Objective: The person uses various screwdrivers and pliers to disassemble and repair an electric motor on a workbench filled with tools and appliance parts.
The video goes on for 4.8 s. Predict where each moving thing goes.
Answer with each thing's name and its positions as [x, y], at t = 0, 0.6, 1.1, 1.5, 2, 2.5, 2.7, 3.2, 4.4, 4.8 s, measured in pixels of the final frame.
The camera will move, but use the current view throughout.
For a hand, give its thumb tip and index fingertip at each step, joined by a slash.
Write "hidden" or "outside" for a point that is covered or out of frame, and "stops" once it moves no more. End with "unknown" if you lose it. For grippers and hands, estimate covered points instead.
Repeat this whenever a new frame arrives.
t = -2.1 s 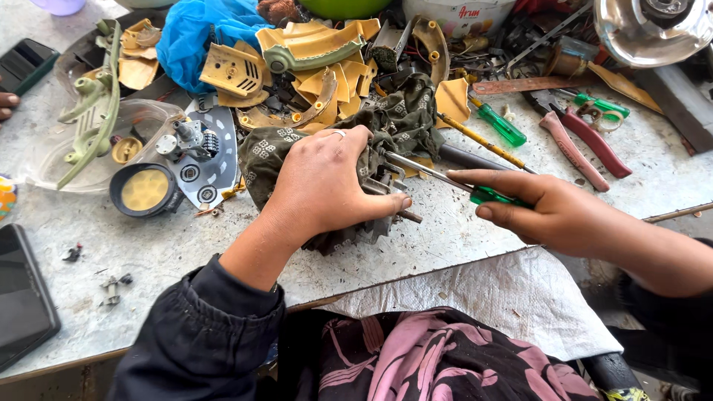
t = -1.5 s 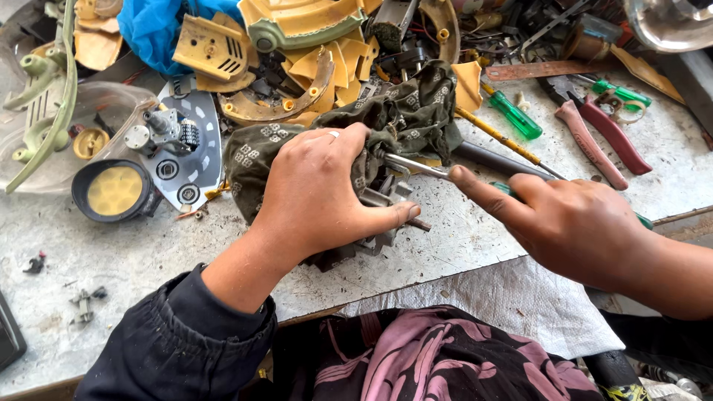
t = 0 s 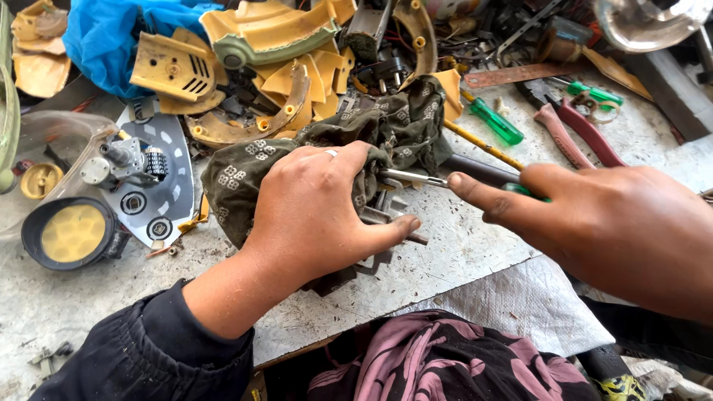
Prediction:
short green-handled screwdriver: [509, 188] [496, 205] [497, 194] [496, 192] [481, 194] [474, 204] stops
long screwdriver with yellow-sleeved shaft: [513, 163] [513, 163] [513, 163] [513, 163] [513, 163] [513, 163] [513, 163] [513, 163] [432, 203] [427, 200]
electric motor wrapped in dark patterned cloth: [351, 198] [366, 157] [370, 187] [351, 173] [353, 182] [341, 212] [344, 214] [354, 207] stops
left hand: [415, 224]/[357, 174] [396, 193]/[370, 66] [434, 192]/[414, 130] [410, 131]/[391, 109] [406, 122]/[384, 104] [413, 184]/[371, 134] [409, 182]/[374, 126] [396, 167]/[384, 126] [386, 164]/[388, 147] [345, 133]/[353, 121]
right hand: [526, 232]/[456, 184] [483, 225]/[459, 181] [484, 207]/[489, 176] [503, 191]/[505, 180] [493, 193]/[500, 180] [524, 195]/[531, 161] [518, 194]/[524, 161] [561, 206]/[566, 179] [500, 279]/[498, 250] [495, 281]/[495, 246]

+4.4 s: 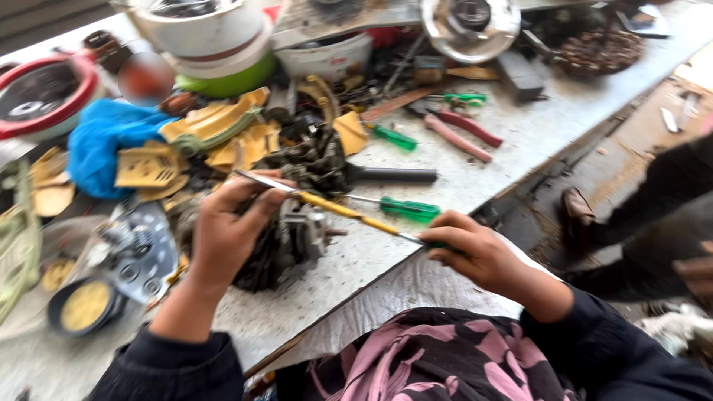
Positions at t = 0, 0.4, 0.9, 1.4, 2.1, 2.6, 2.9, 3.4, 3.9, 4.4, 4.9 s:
long screwdriver with yellow-sleeved shaft: [359, 217] [353, 215] [362, 209] [365, 202] [340, 223] [329, 224] [330, 235] [327, 252] [329, 257] [316, 317] [309, 285]
left hand: [283, 196]/[286, 183] [246, 184]/[255, 173] [238, 183]/[241, 176] [243, 188]/[244, 155] [248, 189]/[263, 189] [226, 177]/[266, 189] [235, 182]/[267, 193] [245, 190]/[274, 202] [250, 201]/[273, 202] [142, 369]/[188, 285] [342, 316]/[370, 302]
right hand: [432, 261]/[421, 237] [427, 264]/[415, 234] [444, 248]/[434, 219] [445, 244]/[439, 214] [423, 268]/[410, 238] [419, 273]/[399, 242] [420, 286]/[399, 266] [391, 286]/[390, 303] [389, 289]/[387, 304] [405, 334]/[397, 336] [404, 346]/[387, 351]

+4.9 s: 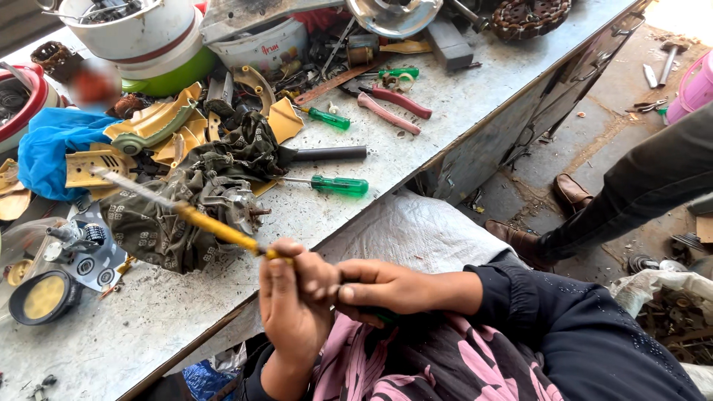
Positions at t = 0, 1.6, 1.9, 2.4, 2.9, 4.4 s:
long screwdriver with yellow-sleeved shaft: [243, 241] [194, 337] [197, 350] [204, 344] [224, 314] [251, 226]
left hand: [272, 264]/[296, 250] outside/[43, 398] outside [15, 360]/[60, 380] unknown
right hand: [344, 291]/[334, 299] [317, 336]/[296, 310] [321, 347]/[303, 341] [324, 342]/[308, 352] [317, 333]/[304, 309] [343, 286]/[327, 268]

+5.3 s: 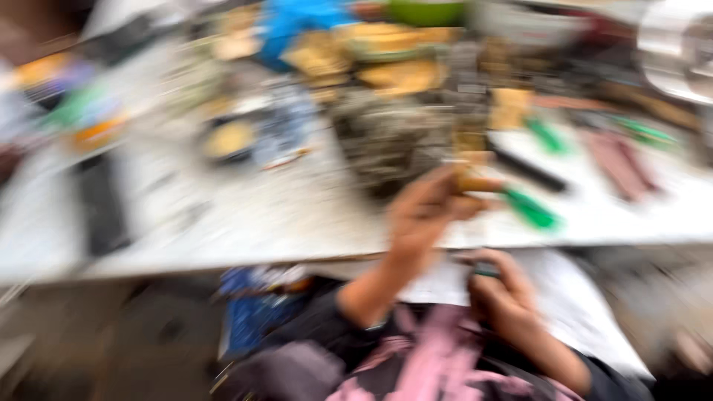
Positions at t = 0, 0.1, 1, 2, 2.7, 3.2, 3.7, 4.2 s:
long screwdriver with yellow-sleeved shaft: [472, 173] [455, 172] [446, 183] [472, 187] [455, 177] [455, 166] stops
left hand: [457, 197]/[473, 162] [453, 198]/[467, 163] [443, 199]/[450, 175] [475, 214]/[482, 207] [455, 202]/[460, 195] [447, 183]/[466, 194] stops
right hand: [478, 279]/[466, 258] [473, 281]/[463, 258] [502, 291]/[463, 287] [505, 297]/[469, 293] [491, 292]/[463, 286] [491, 284]/[472, 281] [477, 302]/[465, 272] [476, 303]/[463, 271]

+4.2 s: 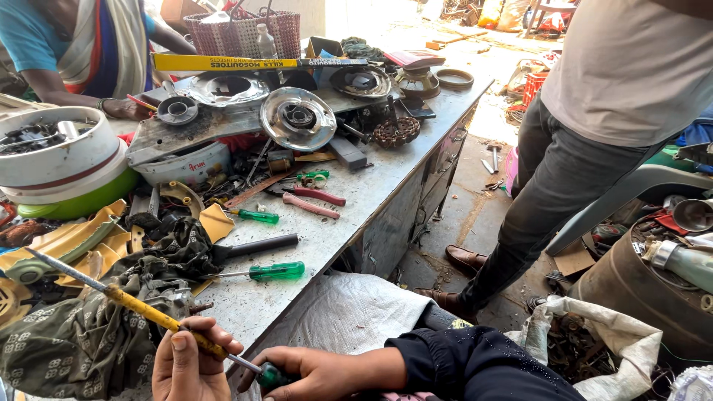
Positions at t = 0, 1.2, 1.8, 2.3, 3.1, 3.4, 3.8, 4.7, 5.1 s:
long screwdriver with yellow-sleeved shaft: [165, 321] [165, 330] [191, 282] [268, 277] [296, 315] [297, 310] [306, 324] [297, 301] [318, 301]
electric motor wrapped in dark patterned cloth: [102, 329] [102, 329] [102, 329] [102, 329] [102, 347] [98, 345] [86, 362] [76, 365] [86, 362]
left hand: [177, 334]/[204, 324] [187, 339]/[169, 318] [111, 361]/[107, 346] [63, 302]/[56, 281] [144, 287]/[136, 305] [135, 291]/[146, 290] [120, 287]/[117, 319] [138, 340]/[125, 298] [159, 355]/[115, 319]
right hand: [271, 399]/[249, 383] outside/[251, 390] [289, 355]/[270, 333] [340, 324]/[321, 311] [368, 323]/[347, 320] [369, 322]/[349, 318] [379, 330]/[363, 323] [377, 305]/[356, 294] [394, 297]/[379, 288]

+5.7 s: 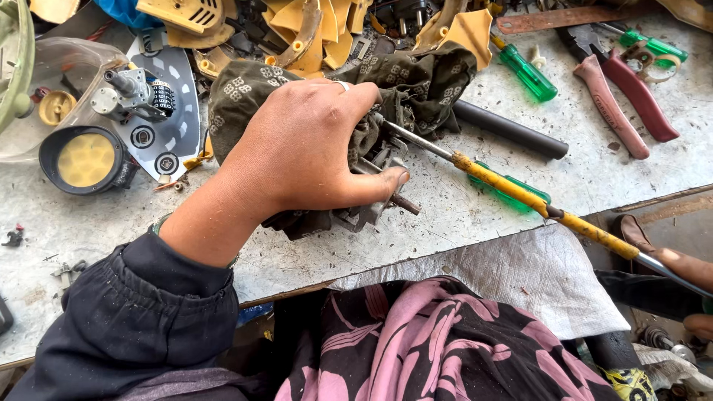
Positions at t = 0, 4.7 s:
electric motor wrapped in dark patterned cloth: [336, 158] [328, 105]
left hand: [396, 178]/[359, 115] [417, 17]/outside

